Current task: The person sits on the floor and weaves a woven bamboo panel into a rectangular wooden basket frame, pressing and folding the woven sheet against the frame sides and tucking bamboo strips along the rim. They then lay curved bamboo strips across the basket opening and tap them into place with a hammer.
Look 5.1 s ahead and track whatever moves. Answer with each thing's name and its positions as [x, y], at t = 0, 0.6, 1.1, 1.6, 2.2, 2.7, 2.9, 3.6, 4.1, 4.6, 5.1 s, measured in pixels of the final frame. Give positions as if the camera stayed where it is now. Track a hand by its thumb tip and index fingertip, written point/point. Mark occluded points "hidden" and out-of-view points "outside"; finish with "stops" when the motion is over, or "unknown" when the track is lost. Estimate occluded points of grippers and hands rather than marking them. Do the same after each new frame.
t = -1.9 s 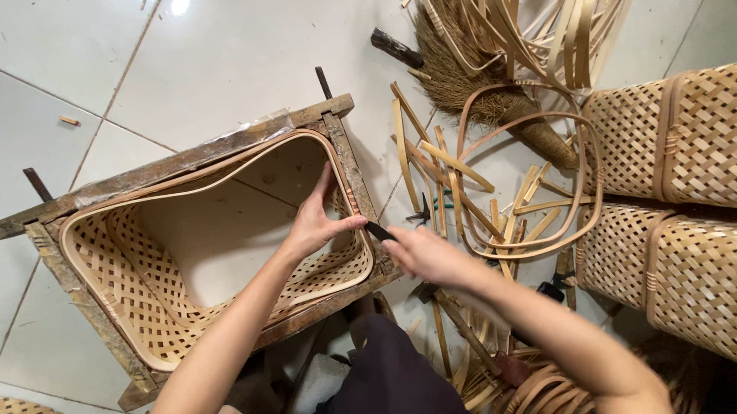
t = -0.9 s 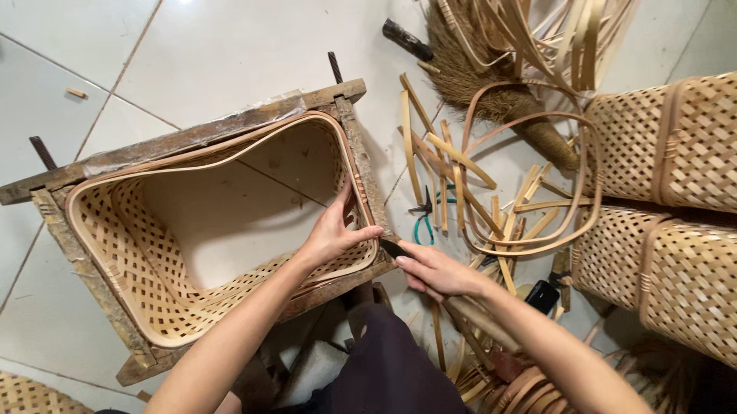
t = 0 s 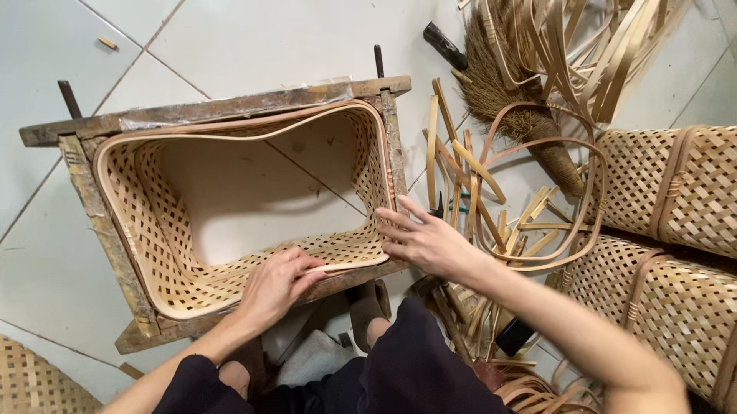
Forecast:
knife with black blade and wooden handle: [454, 280] [444, 284] [443, 287] [442, 289] [468, 286] [463, 256] [464, 268] [442, 293] [454, 243] hidden hidden
left hand: [322, 277]/[319, 265] [323, 275]/[317, 267] [322, 281]/[323, 259] [330, 282]/[335, 259] [329, 273]/[331, 249] [330, 277]/[330, 256] [331, 277]/[332, 258] [331, 280]/[335, 260] [329, 268]/[329, 245] [120, 178]/[61, 150] [169, 200]/[116, 157]
right hand: [408, 250]/[389, 241] [396, 259]/[398, 248] [403, 249]/[394, 228] [419, 256]/[429, 245] [394, 284]/[380, 248] [382, 271]/[370, 252] [385, 273]/[372, 250] [387, 283]/[377, 252] [436, 240]/[439, 211] [417, 242]/[415, 227] [440, 201]/[437, 190]

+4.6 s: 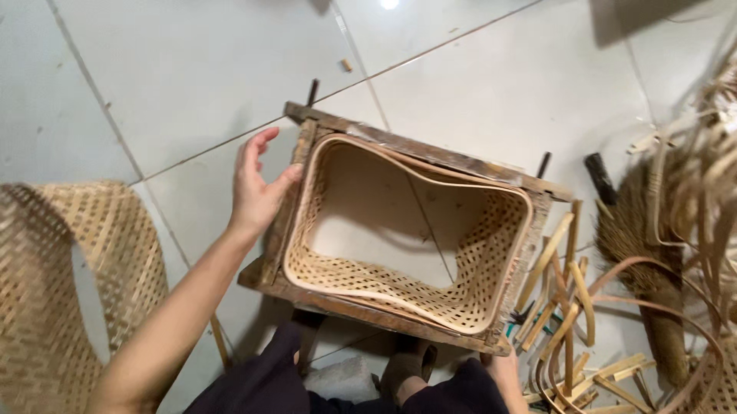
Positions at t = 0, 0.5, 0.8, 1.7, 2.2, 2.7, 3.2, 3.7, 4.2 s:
woven bamboo basket in wooden frame: [403, 232] [403, 232] [403, 232] [403, 232] [403, 232] [383, 217] [388, 191] [383, 176] [379, 223]
long bamboo strip: hidden hidden hidden hidden hidden [573, 382] [563, 351] [589, 371] outside
left hand: [305, 175]/[282, 139] [325, 207]/[314, 161] [435, 182]/[434, 178] [461, 202]/[441, 159] [386, 345]/[418, 304] [329, 307]/[380, 277] [325, 272]/[377, 246] [420, 310]/[404, 285] [437, 307]/[434, 296]
right hand: [479, 346]/[485, 331] [528, 324]/[530, 311] [512, 267]/[513, 254] [370, 309]/[371, 302] [529, 328]/[528, 313] [532, 355]/[533, 346] [574, 374]/[580, 363] [567, 373]/[583, 367] outside

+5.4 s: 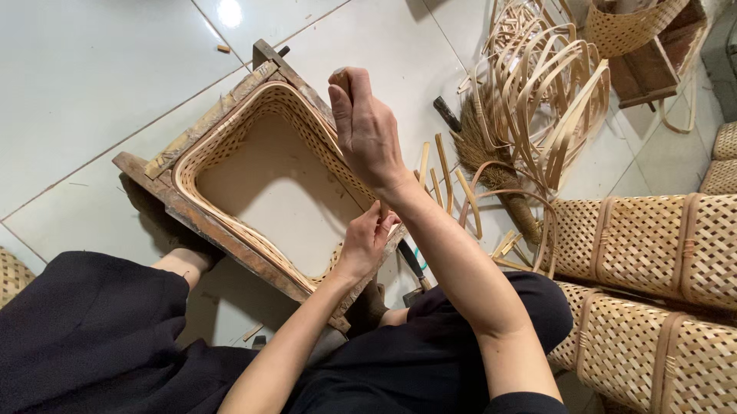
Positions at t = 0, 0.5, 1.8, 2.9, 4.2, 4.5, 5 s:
woven bamboo basket in wooden frame: [276, 190] [276, 190] [276, 190] [276, 190] [276, 190] [276, 190] [293, 180]
long bamboo strip: [364, 144] [348, 146] [322, 160] [339, 121] stops
long bamboo strip: hidden hidden hidden [379, 101] [278, 173] [278, 169] [317, 153]
left hand: [395, 216]/[392, 213] [387, 211]/[380, 194] [364, 186]/[357, 191] [360, 242]/[357, 210] [334, 208]/[337, 216] [337, 202]/[342, 209] [300, 171]/[290, 164]
right hand: [336, 89]/[338, 87] [312, 88]/[319, 84] [338, 119]/[331, 94] [355, 93]/[356, 93] [253, 146]/[247, 134] [254, 147]/[249, 131] [315, 282]/[326, 240]

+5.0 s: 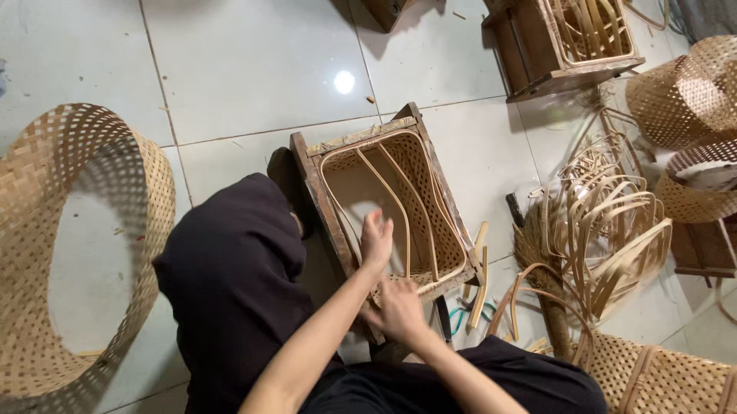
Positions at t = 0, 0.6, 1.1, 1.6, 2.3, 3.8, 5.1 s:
woven bamboo basket in wooden frame: [389, 219] [414, 189] [420, 195] [393, 218] [415, 210] stops
knife with black blade and wooden handle: [444, 320] [444, 320] [444, 320] [434, 384] [454, 357] stops
hammer with wooden handle: hidden hidden hidden outside outside [470, 342] [497, 306]
left hand: [395, 214]/[387, 206] [293, 138]/[302, 128] [347, 252]/[375, 227] [324, 297]/[353, 265] [350, 304]/[376, 274] [365, 303]/[387, 273] [365, 303]/[382, 274]
right hand: [361, 313]/[384, 281] [404, 279]/[412, 262] [517, 289]/[519, 279] [417, 375]/[430, 370] [420, 394]/[437, 390] [448, 353]/[463, 338] [470, 311]/[480, 302]

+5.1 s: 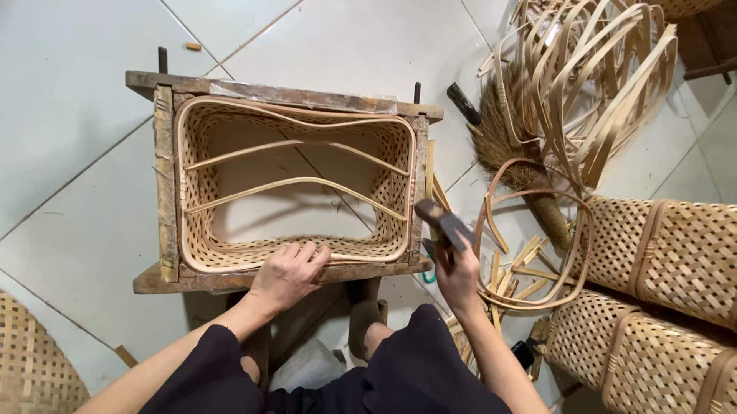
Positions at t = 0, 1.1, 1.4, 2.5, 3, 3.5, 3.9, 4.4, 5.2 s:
hammer with wooden handle: [454, 247] [242, 121] [238, 116] [459, 184] [455, 179] stops
short yellow bamboo strip: [430, 173] [430, 173] [430, 173] [430, 173] [474, 147] [380, 195] [375, 198] [376, 192] [373, 200]
left hand: [317, 283]/[321, 248] [332, 277]/[331, 242] [331, 278]/[332, 241] [326, 300]/[324, 261] [328, 295]/[328, 260] [329, 291]/[328, 266] [337, 291]/[330, 261] [338, 132]/[334, 114] [331, 130]/[327, 117]
right hand: [436, 243]/[443, 229] [265, 120]/[226, 76] [261, 121]/[218, 77] [438, 159]/[457, 143] [467, 124]/[466, 114] [386, 125]/[377, 126] [374, 131]/[365, 141] [365, 125]/[367, 133] [350, 134]/[360, 138]

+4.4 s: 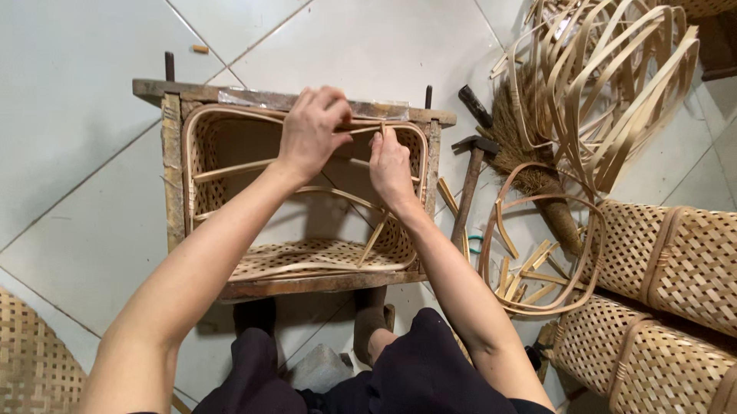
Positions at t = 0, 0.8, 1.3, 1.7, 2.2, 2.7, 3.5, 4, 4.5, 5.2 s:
short bamboo strip: [450, 202] [450, 202] [447, 212] [492, 182] [364, 208] [365, 204] stops
left hand: [348, 137]/[344, 119] [341, 135]/[337, 122] [319, 303]/[316, 267] [326, 300]/[314, 273] [321, 300]/[315, 276] [330, 143]/[331, 124] [328, 126]/[330, 120] [331, 121]/[328, 122] [328, 126]/[323, 122] [308, 127]/[307, 118]
right hand: [375, 129]/[377, 137] [360, 139]/[370, 142] [437, 188]/[439, 181] [492, 118]/[488, 121] [374, 134]/[364, 136] [367, 134]/[363, 135] [353, 144]/[360, 140] [347, 141]/[353, 141] [345, 143]/[351, 142] [335, 139]/[346, 102]

